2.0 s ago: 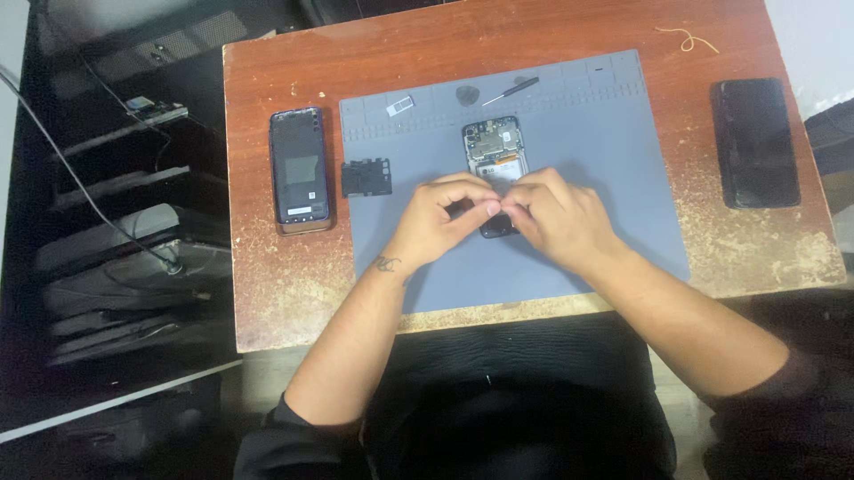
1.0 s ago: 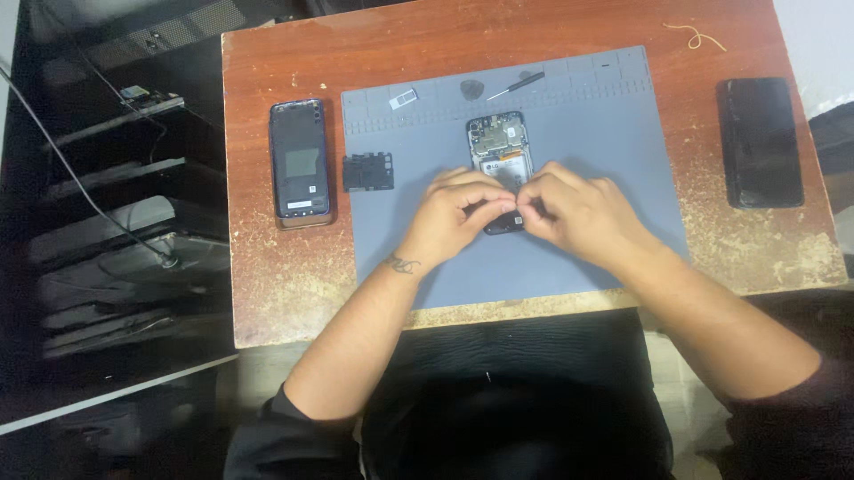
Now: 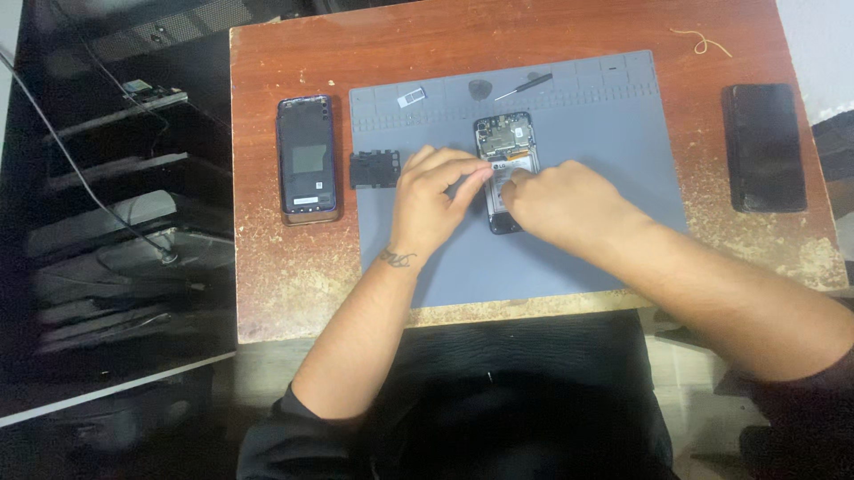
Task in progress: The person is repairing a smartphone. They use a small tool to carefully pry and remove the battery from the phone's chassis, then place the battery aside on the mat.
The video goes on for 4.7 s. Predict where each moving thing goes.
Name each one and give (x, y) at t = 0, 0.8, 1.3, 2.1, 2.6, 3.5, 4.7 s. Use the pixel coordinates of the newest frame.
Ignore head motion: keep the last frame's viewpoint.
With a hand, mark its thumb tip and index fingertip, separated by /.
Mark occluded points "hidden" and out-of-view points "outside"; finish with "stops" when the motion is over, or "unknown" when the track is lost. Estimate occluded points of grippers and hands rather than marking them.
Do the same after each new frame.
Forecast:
right hand: (536, 206)/(526, 196) (526, 209)/(527, 204) (535, 213)/(532, 208) (527, 216)/(532, 203) (533, 209)/(530, 197) (524, 219)/(528, 221) (542, 204)/(541, 207)

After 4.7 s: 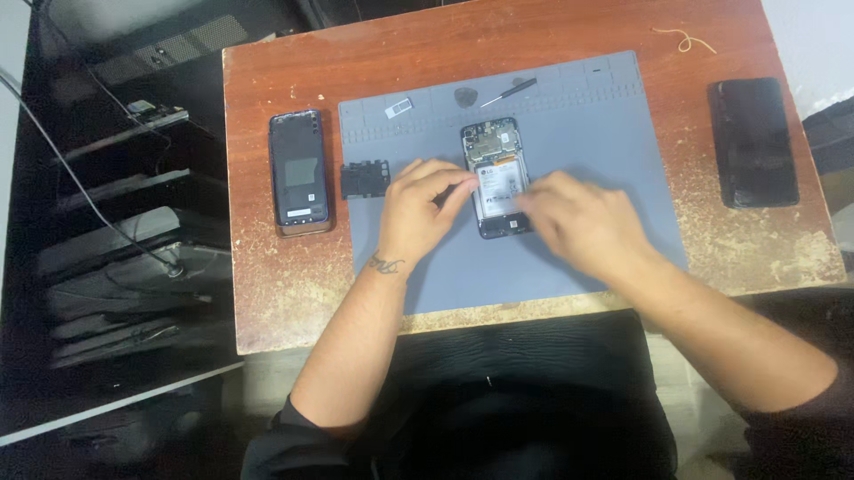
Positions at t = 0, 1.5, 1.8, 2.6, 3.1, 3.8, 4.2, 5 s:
small black screwdriver: (511, 91) (526, 187) (519, 179) (502, 185) (500, 186) (505, 185) (503, 178) (505, 196)
left hand: (474, 181)/(476, 179) (507, 192)/(511, 179) (508, 205)/(509, 191) (508, 210)/(513, 203) (506, 209)/(511, 206) (509, 209)/(505, 197) (508, 204)/(510, 199) (512, 209)/(512, 194)
right hand: (526, 207)/(526, 210) (530, 189)/(528, 180) (511, 194)/(506, 163) (510, 196)/(510, 184) (511, 196)/(512, 185) (508, 197)/(511, 188) stops

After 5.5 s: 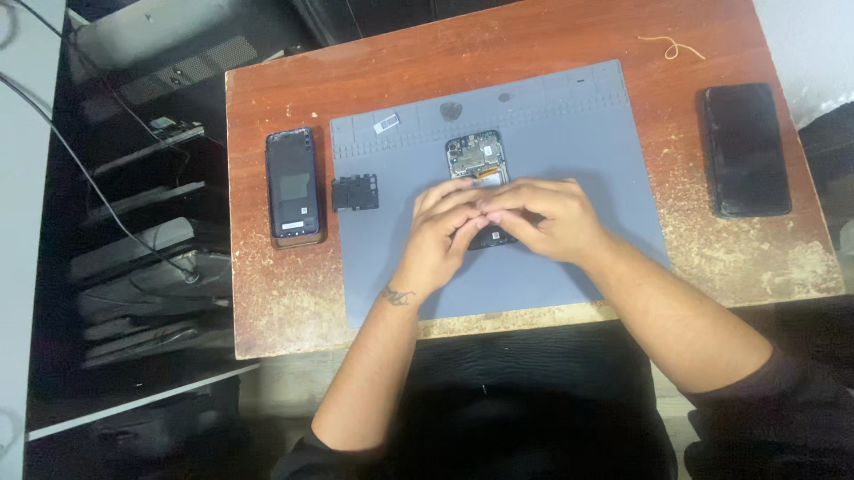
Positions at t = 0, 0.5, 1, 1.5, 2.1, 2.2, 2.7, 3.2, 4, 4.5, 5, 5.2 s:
small black screwdriver: hidden hidden hidden hidden hidden hidden hidden (480, 189) (504, 108) stops
left hand: (487, 218)/(486, 218) (495, 226)/(484, 217) (496, 226)/(491, 209) (490, 219)/(491, 218) (490, 220)/(487, 220) (489, 220)/(488, 220) (491, 218)/(479, 215) (491, 221)/(485, 218) (474, 254)/(448, 265) (466, 252)/(439, 264) (411, 213)/(410, 251) (377, 203)/(402, 241)
right hand: (489, 208)/(480, 209) (485, 215)/(485, 216) (483, 214)/(489, 214) (486, 210)/(485, 211) (486, 204)/(477, 206) (486, 210)/(482, 211) (486, 207)/(479, 211) (486, 209)/(476, 202) (517, 109)/(515, 106) (421, 132)/(419, 127) (403, 142)/(409, 141) (406, 138)/(407, 137)

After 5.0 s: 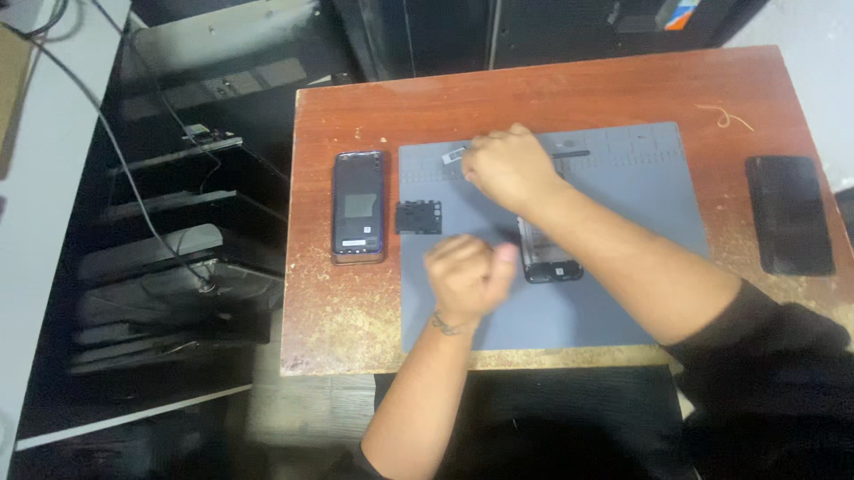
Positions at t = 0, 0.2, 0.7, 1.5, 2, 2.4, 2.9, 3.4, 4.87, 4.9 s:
opened smartphone chassis with battery: (544, 243) (544, 243) (548, 225) (549, 220) (548, 218) (519, 245) (522, 238) stops
left hand: (510, 244)/(496, 280) (481, 231)/(491, 270) (533, 271)/(550, 252) (559, 283)/(557, 258) (548, 275)/(547, 256) (575, 272)/(564, 243) (569, 269)/(558, 240) stops
right hand: (469, 175)/(474, 174) (469, 171)/(470, 170) (572, 264)/(574, 262) (597, 259)/(602, 256) (585, 205)/(582, 203) (537, 199)/(534, 201) (588, 229)/(592, 228) (583, 233)/(592, 234) (589, 237)/(592, 235) (590, 237)/(592, 236)

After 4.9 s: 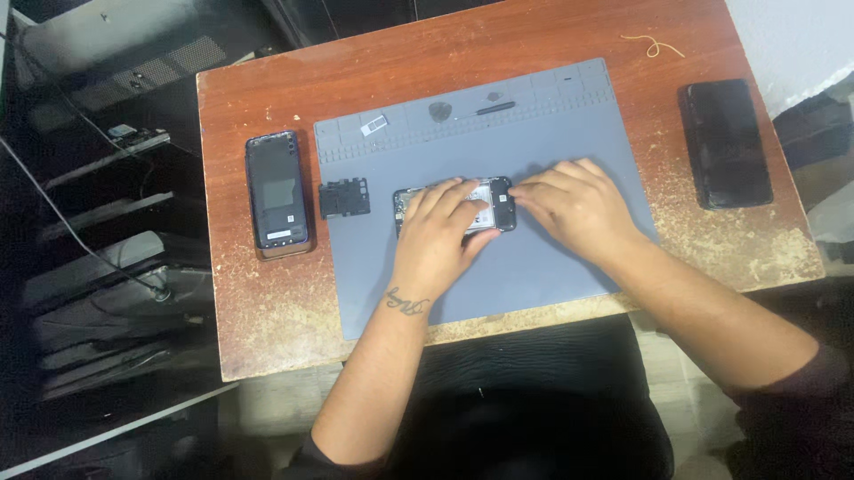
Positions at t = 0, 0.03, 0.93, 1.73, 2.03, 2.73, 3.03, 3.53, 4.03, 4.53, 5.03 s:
small black screwdriver: (495, 108) (495, 108) (496, 110) (527, 166) (523, 167) (519, 171) (517, 170) hidden hidden hidden hidden
left hand: (496, 234)/(485, 206) (496, 234)/(485, 206) (483, 215)/(470, 203) (518, 190)/(518, 172) (516, 189)/(515, 175) (512, 191)/(514, 181) (512, 189)/(512, 180) (520, 197)/(513, 149) (511, 192)/(515, 141) stops
right hand: (515, 197)/(517, 194) (515, 196)/(518, 195) (504, 116)/(503, 106) (522, 171)/(527, 153) (516, 171)/(525, 160) (515, 174)/(520, 166) (520, 169)/(521, 165) (515, 178)/(520, 173) (516, 176)/(525, 170) (519, 175)/(518, 168) (524, 169)/(521, 175)

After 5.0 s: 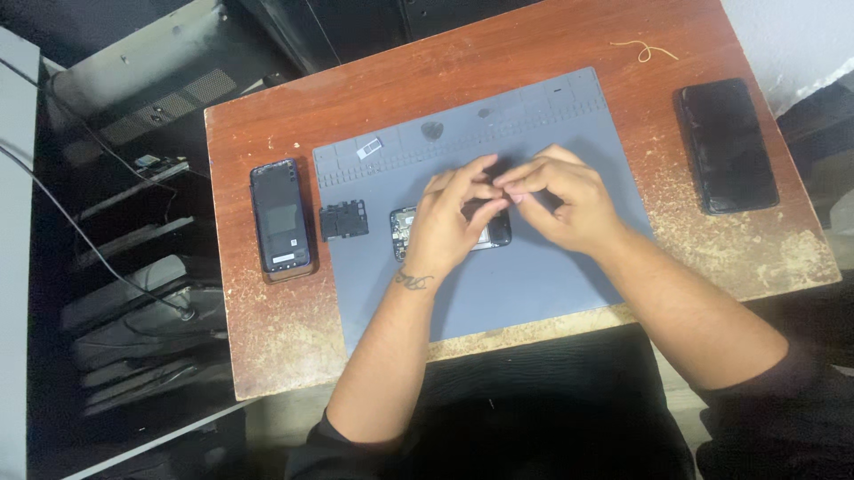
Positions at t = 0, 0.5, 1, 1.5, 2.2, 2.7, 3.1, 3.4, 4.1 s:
small black screwdriver: hidden hidden hidden hidden hidden hidden hidden (523, 159) (476, 119)
left hand: (507, 206)/(496, 155) (508, 211)/(498, 154) (503, 209)/(496, 151) (504, 208)/(499, 155) (504, 206)/(490, 152) (507, 206)/(486, 151) (506, 206)/(495, 156) (446, 171)/(430, 142) (263, 199)/(253, 194)
right hand: (507, 189)/(505, 194) (500, 193)/(503, 191) (500, 197)/(505, 194) (506, 194)/(499, 193) (502, 188)/(499, 188) (498, 196)/(498, 194) (497, 198)/(501, 191) (525, 159)/(529, 148) (468, 129)/(465, 121)

